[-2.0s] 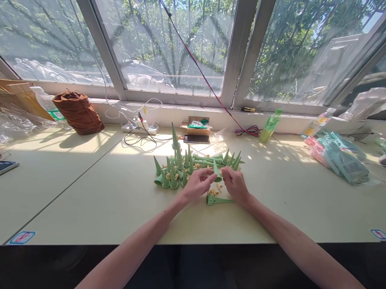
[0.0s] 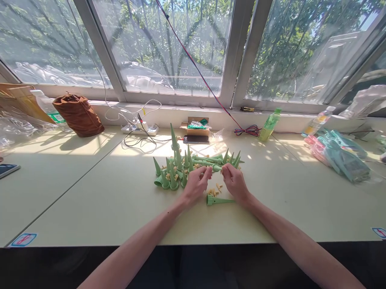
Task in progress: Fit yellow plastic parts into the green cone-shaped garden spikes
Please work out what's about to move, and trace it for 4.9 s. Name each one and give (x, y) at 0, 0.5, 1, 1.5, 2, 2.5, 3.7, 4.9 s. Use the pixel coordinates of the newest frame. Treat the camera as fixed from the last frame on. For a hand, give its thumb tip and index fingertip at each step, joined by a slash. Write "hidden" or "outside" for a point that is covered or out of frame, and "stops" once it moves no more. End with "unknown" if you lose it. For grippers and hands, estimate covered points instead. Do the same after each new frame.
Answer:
green cone-shaped spike: (217, 168) (216, 174) (215, 173) (215, 172) (215, 176) (212, 175) (209, 172) hidden
left hand: (213, 168)/(212, 178) (215, 170)/(214, 182) (216, 175)/(217, 169) (216, 174)/(216, 171) (219, 173)/(215, 167) (214, 170)/(214, 164) (213, 174)/(214, 168) (224, 193)/(219, 198)

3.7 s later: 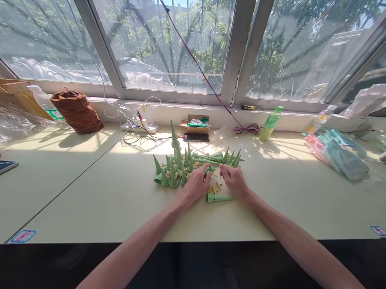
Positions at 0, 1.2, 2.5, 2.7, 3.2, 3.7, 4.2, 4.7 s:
small yellow plastic valve: hidden hidden (192, 177) (191, 177) (198, 173) (217, 167) stops
left hand: (213, 172)/(214, 166) (224, 191)/(219, 196) (232, 207)/(219, 213) (231, 206)/(219, 213) (229, 204)/(218, 210) (211, 173)/(212, 170) (211, 176)/(212, 170) (209, 168)/(208, 162)
right hand: (222, 166)/(223, 177) (223, 166)/(223, 172) (195, 181)/(197, 185) (194, 182)/(198, 185) (201, 177)/(203, 179) (220, 169)/(220, 169) stops

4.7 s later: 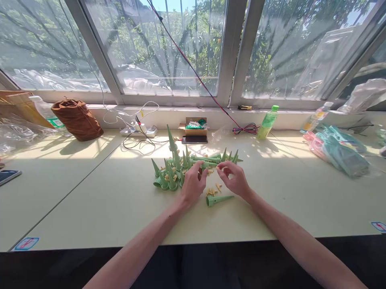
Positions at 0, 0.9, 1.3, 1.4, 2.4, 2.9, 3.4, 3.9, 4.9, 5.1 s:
left hand: (208, 169)/(207, 164) (209, 169)/(207, 165) (209, 170)/(208, 165) (209, 170)/(208, 165) (212, 176)/(209, 162) stops
right hand: (219, 169)/(218, 170) (217, 174)/(217, 172) (216, 174)/(216, 172) (215, 173)/(216, 172) (217, 170)/(217, 176) (215, 172)/(216, 173) (215, 171)/(217, 175) (218, 169)/(220, 179) (217, 170)/(219, 178) (215, 173)/(216, 173)

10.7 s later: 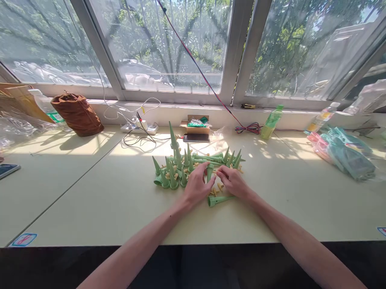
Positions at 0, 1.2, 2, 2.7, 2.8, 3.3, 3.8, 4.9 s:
green cone-shaped spike: (209, 173) (210, 172) (211, 169) (212, 170) (213, 170) (215, 174) (218, 174) (257, 151)
small yellow plastic valve: (215, 172) (216, 172) (218, 171) hidden hidden hidden hidden (250, 158)
left hand: (214, 176)/(211, 164) (215, 176)/(213, 163) (213, 173)/(213, 171) (212, 175)/(213, 175) (211, 175)/(214, 174) (211, 177)/(217, 175) (208, 175)/(212, 167) (214, 178)/(213, 168)
right hand: (218, 172)/(220, 178) (217, 170)/(221, 179) (220, 167)/(221, 178) (219, 169)/(216, 170) (219, 169)/(216, 170) (216, 171)/(216, 169) (219, 169)/(220, 172) (262, 152)/(260, 153)

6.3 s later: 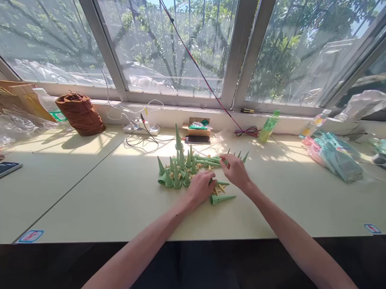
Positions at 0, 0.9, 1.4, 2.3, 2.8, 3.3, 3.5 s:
right hand: (222, 161)/(219, 159) (212, 161)/(208, 158) (209, 161)/(210, 163) (222, 177)/(223, 181) unknown

